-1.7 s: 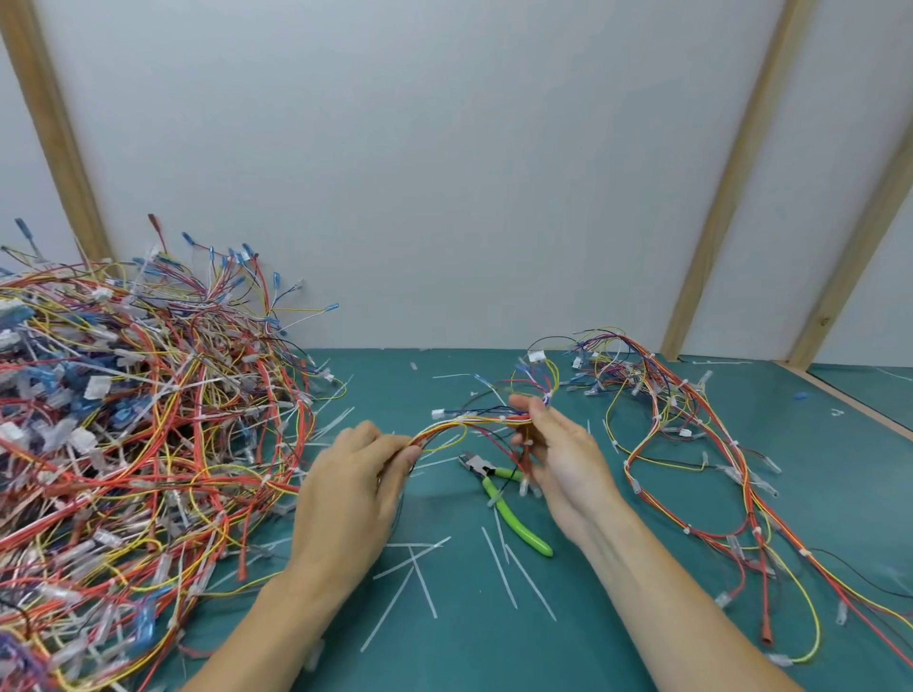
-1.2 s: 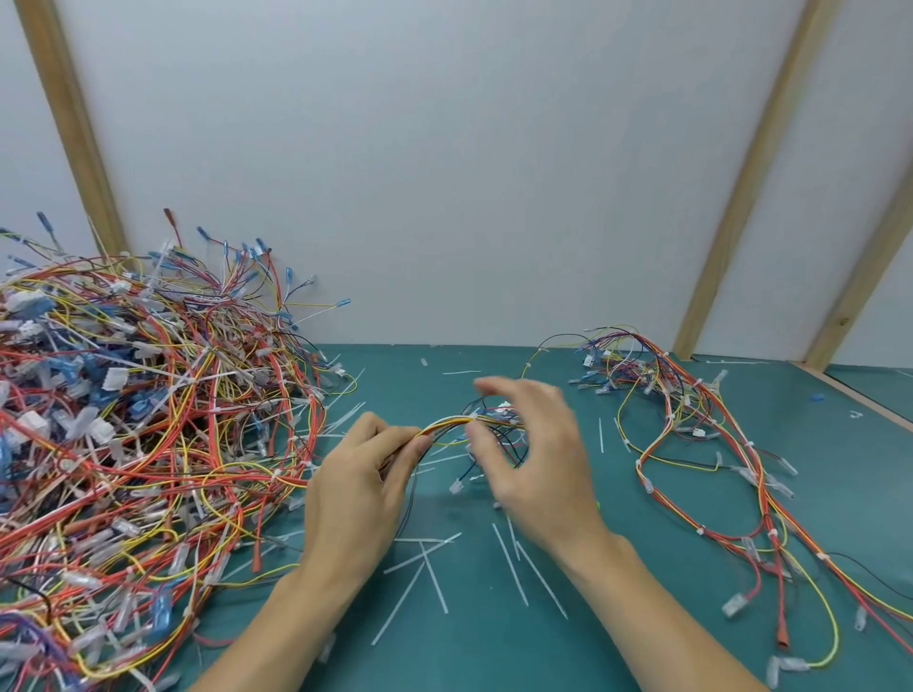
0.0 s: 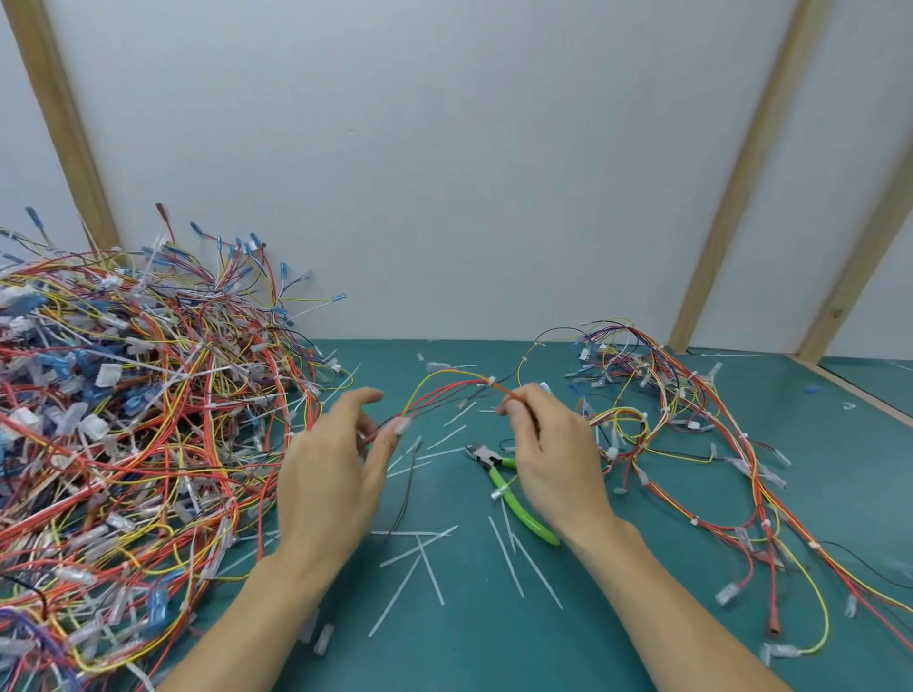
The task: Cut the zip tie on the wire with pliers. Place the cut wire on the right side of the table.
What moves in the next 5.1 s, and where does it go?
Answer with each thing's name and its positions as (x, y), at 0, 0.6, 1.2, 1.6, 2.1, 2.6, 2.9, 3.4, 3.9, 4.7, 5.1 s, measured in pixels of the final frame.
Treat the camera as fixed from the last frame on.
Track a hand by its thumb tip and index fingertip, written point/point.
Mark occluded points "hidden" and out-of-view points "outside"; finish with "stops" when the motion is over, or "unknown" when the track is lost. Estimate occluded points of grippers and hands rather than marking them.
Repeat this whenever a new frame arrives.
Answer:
multicolored wire harness: (464, 381) (496, 450) (500, 476) (523, 495) (556, 421) (541, 414) (567, 407) (666, 408) (678, 470) (670, 448) (658, 419)
left hand: (402, 418)/(386, 404) (451, 450)/(432, 472) (443, 509)/(415, 520) (496, 556)/(501, 570) (448, 394)/(469, 391) (489, 346)/(510, 345) (563, 303)/(570, 312) (607, 363)/(615, 354) (653, 472)/(671, 486) (518, 435)/(537, 438) (331, 405)/(318, 387)
right hand: (517, 403)/(503, 416) (452, 482)/(446, 502) (594, 383)/(591, 462) (566, 378)/(543, 452) (532, 400)/(508, 383) (526, 420)/(524, 440) (556, 408)/(539, 425) (663, 414)/(652, 416) (689, 369)/(750, 341) (638, 433)/(664, 410) (520, 429)/(528, 406)

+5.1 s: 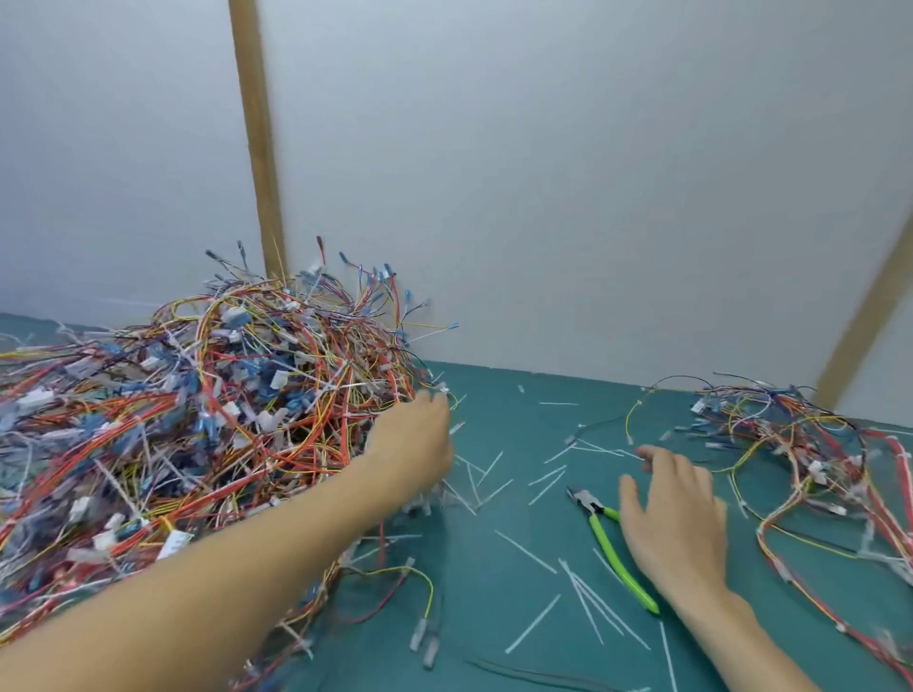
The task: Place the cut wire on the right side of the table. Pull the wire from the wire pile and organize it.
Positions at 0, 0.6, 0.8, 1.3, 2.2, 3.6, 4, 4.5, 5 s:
multicolored wire harness: hidden (428, 364) (459, 419) (496, 459) (458, 431) (648, 399) (605, 451) (581, 500) (559, 504)
left hand: (446, 429)/(436, 410) (436, 310)/(436, 331) (504, 368)/(492, 371) (501, 419)/(527, 423) (438, 420)/(431, 394) (516, 327)/(554, 338) (565, 415)/(561, 413) (519, 458)/(536, 490) (502, 474)/(527, 472)
right hand: (627, 480)/(638, 458) (630, 481)/(627, 468) (635, 465)/(625, 461) (535, 424)/(514, 425) (497, 394)/(478, 410) (747, 439)/(752, 488) (717, 430)/(740, 398) (570, 482)/(575, 437) (538, 511)/(537, 487)

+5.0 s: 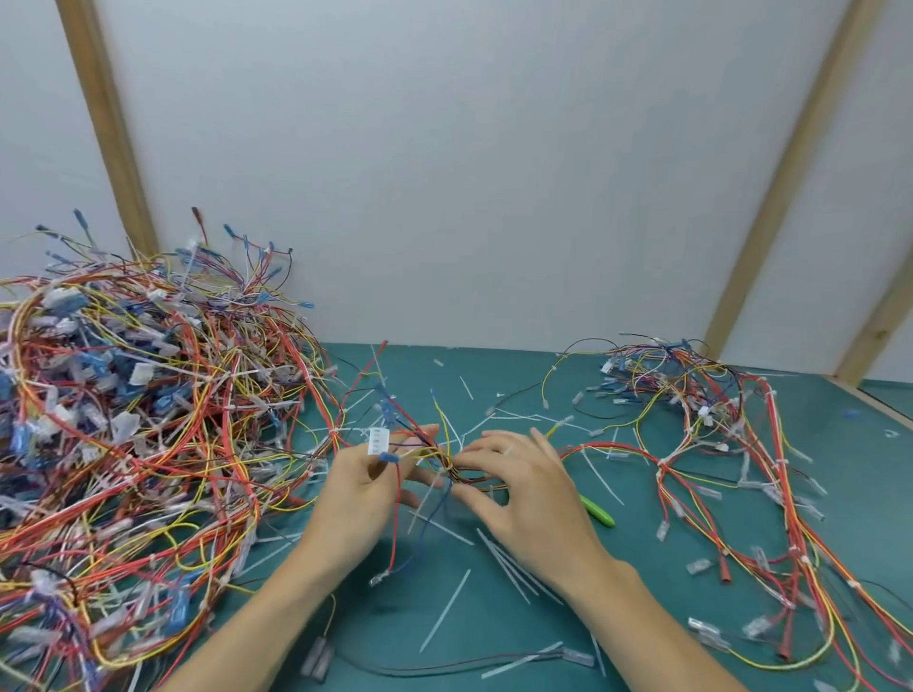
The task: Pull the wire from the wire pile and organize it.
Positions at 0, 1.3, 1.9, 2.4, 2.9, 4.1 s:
multicolored wire harness: (471, 475) (499, 451) (462, 462) (451, 473) (463, 484) (461, 452)
left hand: (412, 452)/(437, 447) (414, 435)/(425, 428) (454, 465)/(442, 456) (409, 431)/(406, 442) (449, 461)/(454, 458) (387, 423)/(400, 431)
right hand: (450, 485)/(449, 460) (499, 438)/(484, 456) (453, 459)/(446, 461) (484, 480)/(462, 461) (475, 435)/(465, 433) (474, 478)/(479, 470)

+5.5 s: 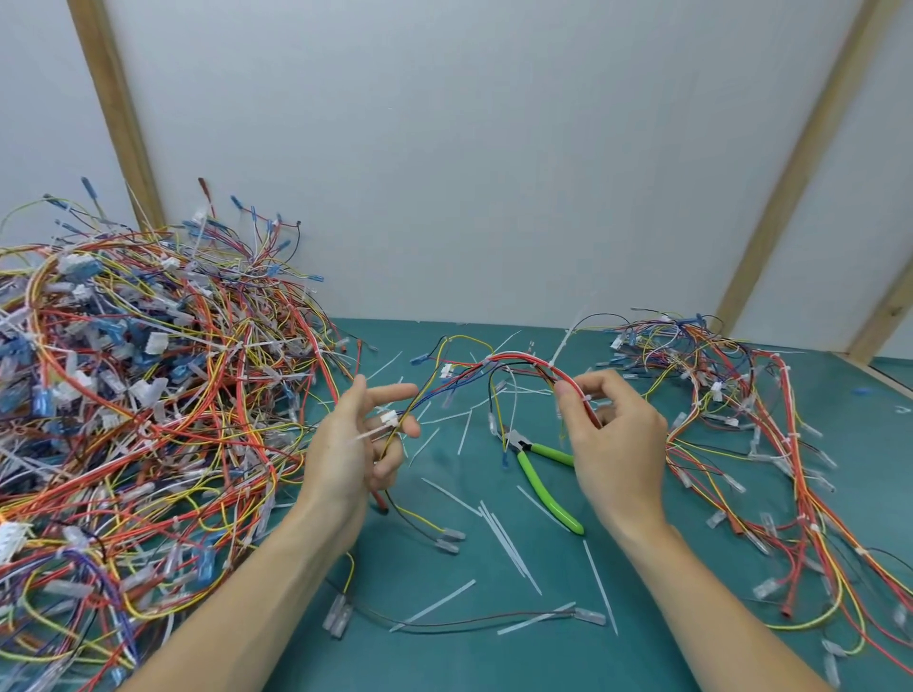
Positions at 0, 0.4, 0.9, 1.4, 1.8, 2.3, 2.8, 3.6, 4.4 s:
multicolored wire harness: (549, 371) (558, 363) (542, 379) (501, 410) (441, 444) (432, 445) (451, 439) (463, 439) (434, 419)
left hand: (363, 376)/(413, 391) (320, 369)/(379, 378) (438, 416)/(452, 408) (465, 422)/(459, 398) (416, 406)/(431, 400) (402, 389)/(422, 378) (461, 438)/(469, 457) (456, 436)/(471, 434) (364, 392)/(380, 390)
right hand: (563, 382)/(566, 402) (584, 376)/(585, 395) (552, 389)/(558, 406) (493, 412)/(506, 417) (447, 458)/(471, 387) (459, 469)/(466, 473) (461, 456)/(463, 427) (471, 452)/(476, 457) (491, 443)/(502, 462)

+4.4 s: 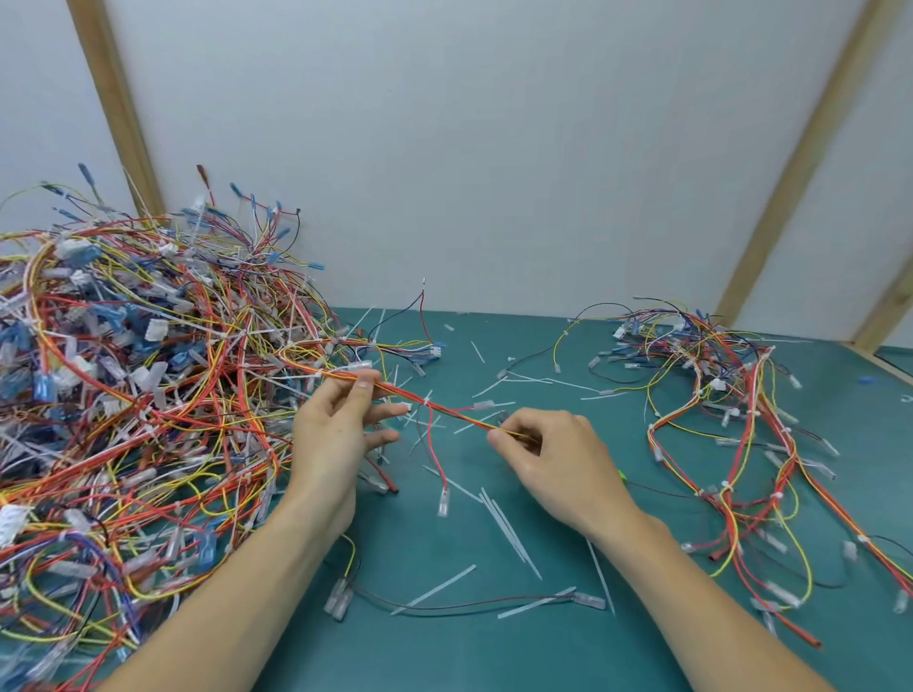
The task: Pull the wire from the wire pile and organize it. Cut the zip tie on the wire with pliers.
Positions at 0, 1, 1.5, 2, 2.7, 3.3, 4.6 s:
green-handled cutting pliers: (599, 464) (599, 464) (599, 464) (556, 475) (527, 454) (693, 364) (645, 386)
multicolored wire harness: (435, 407) (419, 381) (411, 384) (418, 391) (484, 466) (593, 404) (575, 313)
left hand: (364, 380)/(380, 377) (374, 366)/(389, 369) (383, 373)/(396, 379) (388, 373)/(406, 388) (529, 487)/(520, 539) (421, 392)/(429, 403) (407, 423)/(420, 395)
right hand: (492, 431)/(502, 450) (548, 399)/(534, 430) (709, 401)/(673, 411) (538, 489)/(562, 458) (469, 451)/(480, 472) (683, 371)/(684, 362) (609, 348)/(604, 338)

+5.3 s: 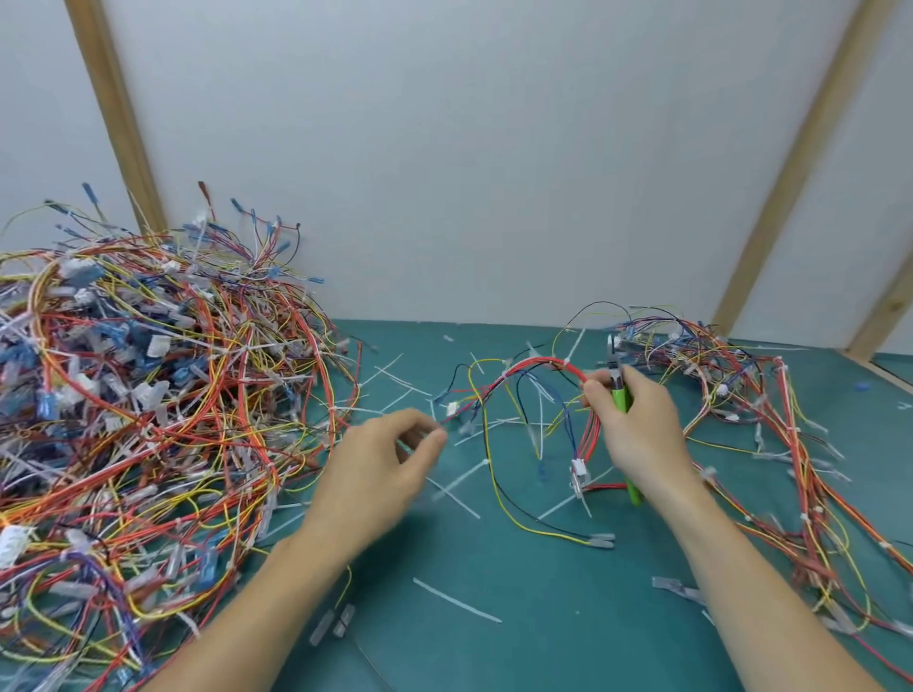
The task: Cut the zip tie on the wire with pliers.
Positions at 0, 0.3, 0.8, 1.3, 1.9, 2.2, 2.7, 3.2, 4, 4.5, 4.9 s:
green-handled cutting pliers: (621, 402) (608, 397) (563, 406) (521, 401) (582, 377) (573, 383) (503, 417) (532, 404) (554, 452) (532, 468) (530, 468)
multicolored wire harness: (564, 368) (555, 361) (489, 389) (423, 431) (500, 389) (491, 393) (495, 416) (486, 425) (476, 426) stops
left hand: (439, 429)/(439, 445) (480, 471)/(476, 474) (434, 431)/(409, 397) (475, 437)/(475, 470) (419, 479)/(465, 462) (382, 467)/(434, 456) (459, 451)/(461, 426) (480, 443)/(471, 435) (456, 448)/(462, 463) (462, 445)/(458, 454) (463, 448)/(459, 459)
right hand: (588, 380)/(585, 391) (576, 375)/(570, 378) (548, 375)/(516, 375) (522, 367)/(459, 385) (556, 370)/(531, 384) (545, 379)/(526, 389) (463, 459)/(480, 453) (490, 434)/(490, 436) (542, 476)/(536, 451) (521, 493)/(522, 467) (514, 490)/(515, 466)

